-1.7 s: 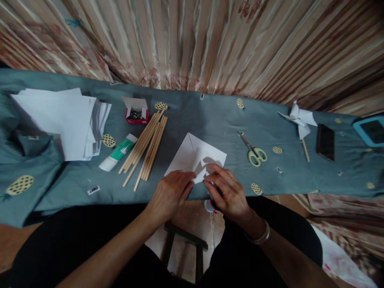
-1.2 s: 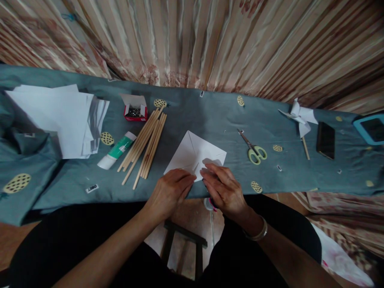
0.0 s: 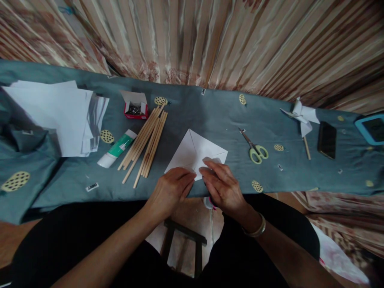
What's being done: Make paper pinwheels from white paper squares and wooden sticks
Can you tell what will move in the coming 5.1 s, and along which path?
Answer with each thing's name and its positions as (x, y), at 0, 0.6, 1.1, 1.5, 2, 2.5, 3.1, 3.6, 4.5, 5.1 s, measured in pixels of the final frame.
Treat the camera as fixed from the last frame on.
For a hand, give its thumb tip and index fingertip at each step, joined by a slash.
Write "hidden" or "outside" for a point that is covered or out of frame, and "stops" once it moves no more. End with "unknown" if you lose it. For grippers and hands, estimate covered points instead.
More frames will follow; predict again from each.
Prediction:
white paper square with cut corners (pinwheel in progress): (196, 159) (196, 159) (196, 159) (196, 159) (195, 158) (196, 159) (196, 160) (198, 166) stops
left hand: (193, 180)/(196, 178) (193, 180)/(196, 178) (193, 179)/(196, 177) (192, 179)/(196, 177) (193, 183)/(196, 178) (193, 182)/(196, 178) (192, 182)/(195, 178) (177, 172)/(191, 165) (192, 195)/(194, 195) (195, 199)/(204, 192)
right hand: (207, 180)/(197, 170) (203, 174)/(195, 163) (204, 174)/(195, 163) (206, 174)/(194, 161) (207, 172)/(193, 162) (210, 158)/(203, 148) (210, 147)/(210, 135) (225, 177)/(226, 184) (219, 188)/(212, 181) (208, 181)/(208, 183)

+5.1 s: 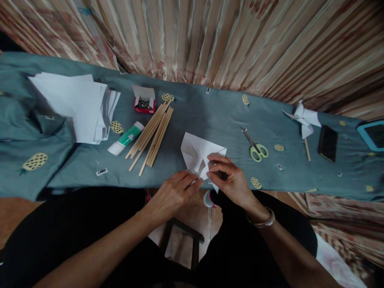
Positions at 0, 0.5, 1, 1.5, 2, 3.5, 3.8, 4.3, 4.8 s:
white paper square with cut corners (pinwheel in progress): (200, 159) (200, 159) (200, 158) (199, 158) (199, 157) (201, 155) (201, 154) (200, 153) (211, 161)
left hand: (196, 189)/(204, 182) (194, 187)/(202, 180) (195, 187)/(201, 180) (195, 186)/(201, 179) (195, 186)/(201, 180) (183, 173)/(192, 169) (182, 165)/(192, 158) (190, 179)/(196, 179) (197, 184)/(202, 183)
right hand: (208, 173)/(208, 176) (208, 172)/(206, 173) (207, 171)/(205, 172) (206, 171)/(200, 167) (204, 171)/(195, 163) (215, 148)/(213, 149) (220, 150)/(215, 148) (223, 153)/(215, 147) (241, 171)/(231, 159)

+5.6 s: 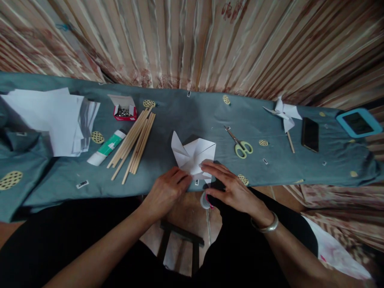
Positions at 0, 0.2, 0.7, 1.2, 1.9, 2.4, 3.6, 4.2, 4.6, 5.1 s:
left hand: (188, 182)/(191, 181) (186, 183)/(191, 178) (187, 185)/(194, 179) (186, 184)/(192, 177) (187, 184)/(192, 179) (188, 183)/(193, 180) (187, 182)/(193, 179) (187, 182)/(192, 178) (186, 182)/(192, 176) (176, 174)/(185, 169)
right hand: (205, 190)/(199, 171) (204, 177)/(200, 175) (198, 171)/(199, 169) (198, 172)/(193, 170) (198, 173)/(193, 171) (197, 173)/(194, 170) (199, 173)/(189, 159) (205, 167)/(192, 160) (205, 146)/(202, 135) (218, 155)/(216, 147)

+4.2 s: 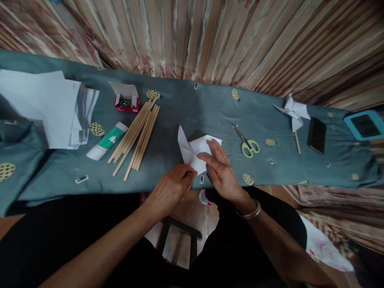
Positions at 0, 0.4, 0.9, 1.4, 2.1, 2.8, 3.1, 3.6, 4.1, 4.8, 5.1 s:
white paper square with cut corners (pinwheel in progress): (196, 154) (197, 156) (202, 160) (197, 161) (197, 158) (196, 156) (196, 156) (196, 156) (196, 155) (197, 157) (198, 157)
left hand: (193, 180)/(197, 176) (191, 180)/(198, 174) (181, 171)/(191, 166) (188, 179)/(193, 170) (188, 182)/(189, 180) (193, 183)/(194, 181) (194, 184)/(194, 182) (194, 183)/(195, 182) (195, 180)/(195, 180) (196, 182)/(195, 185) (195, 184)/(195, 187)
right hand: (211, 165)/(198, 157) (212, 143)/(209, 131) (225, 153)/(223, 144) (219, 159)/(219, 151) (216, 165)/(217, 156) (213, 170)/(199, 156) (210, 169)/(196, 156) (207, 169)/(194, 157) (212, 162)/(198, 152) (219, 177)/(214, 174) (211, 174)/(209, 174)

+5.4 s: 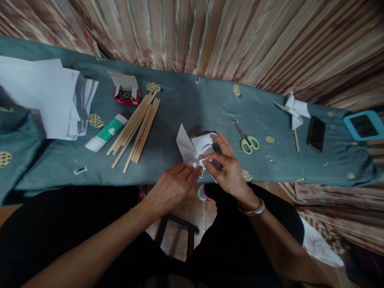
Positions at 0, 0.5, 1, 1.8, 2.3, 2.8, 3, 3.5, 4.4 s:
left hand: (195, 178)/(200, 172) (194, 178)/(198, 175) (195, 177)/(199, 174) (195, 177)/(198, 174) (194, 176)/(199, 173) (194, 177)/(198, 175) (194, 177)/(198, 174) (187, 170)/(192, 164) (173, 156)/(179, 151)
right hand: (205, 162)/(202, 162) (203, 161)/(201, 161) (203, 162)/(200, 161) (203, 163)/(194, 156) (205, 165)/(194, 155) (210, 162)/(197, 151) stops

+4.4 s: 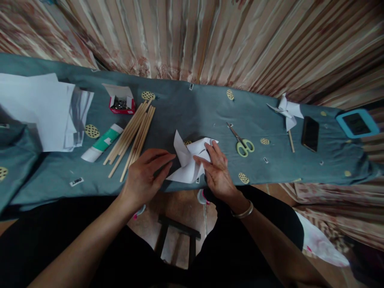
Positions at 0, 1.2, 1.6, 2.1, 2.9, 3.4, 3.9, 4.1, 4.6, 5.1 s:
left hand: (169, 164)/(175, 158) (195, 180)/(198, 172) (194, 180)/(198, 179) (193, 177)/(197, 173) (191, 177)/(196, 175) (191, 176)/(197, 175) (191, 176)/(196, 175) (191, 176)/(196, 175) (186, 176)/(191, 171) (169, 161)/(169, 155)
right hand: (207, 168)/(194, 158) (203, 169)/(201, 169) (200, 167)/(200, 167) (202, 167)/(200, 163) (201, 172)/(193, 164) (201, 170)/(191, 160) (201, 169)/(191, 159) (202, 171)/(192, 160) (200, 175)/(193, 161) (201, 168)/(193, 162)

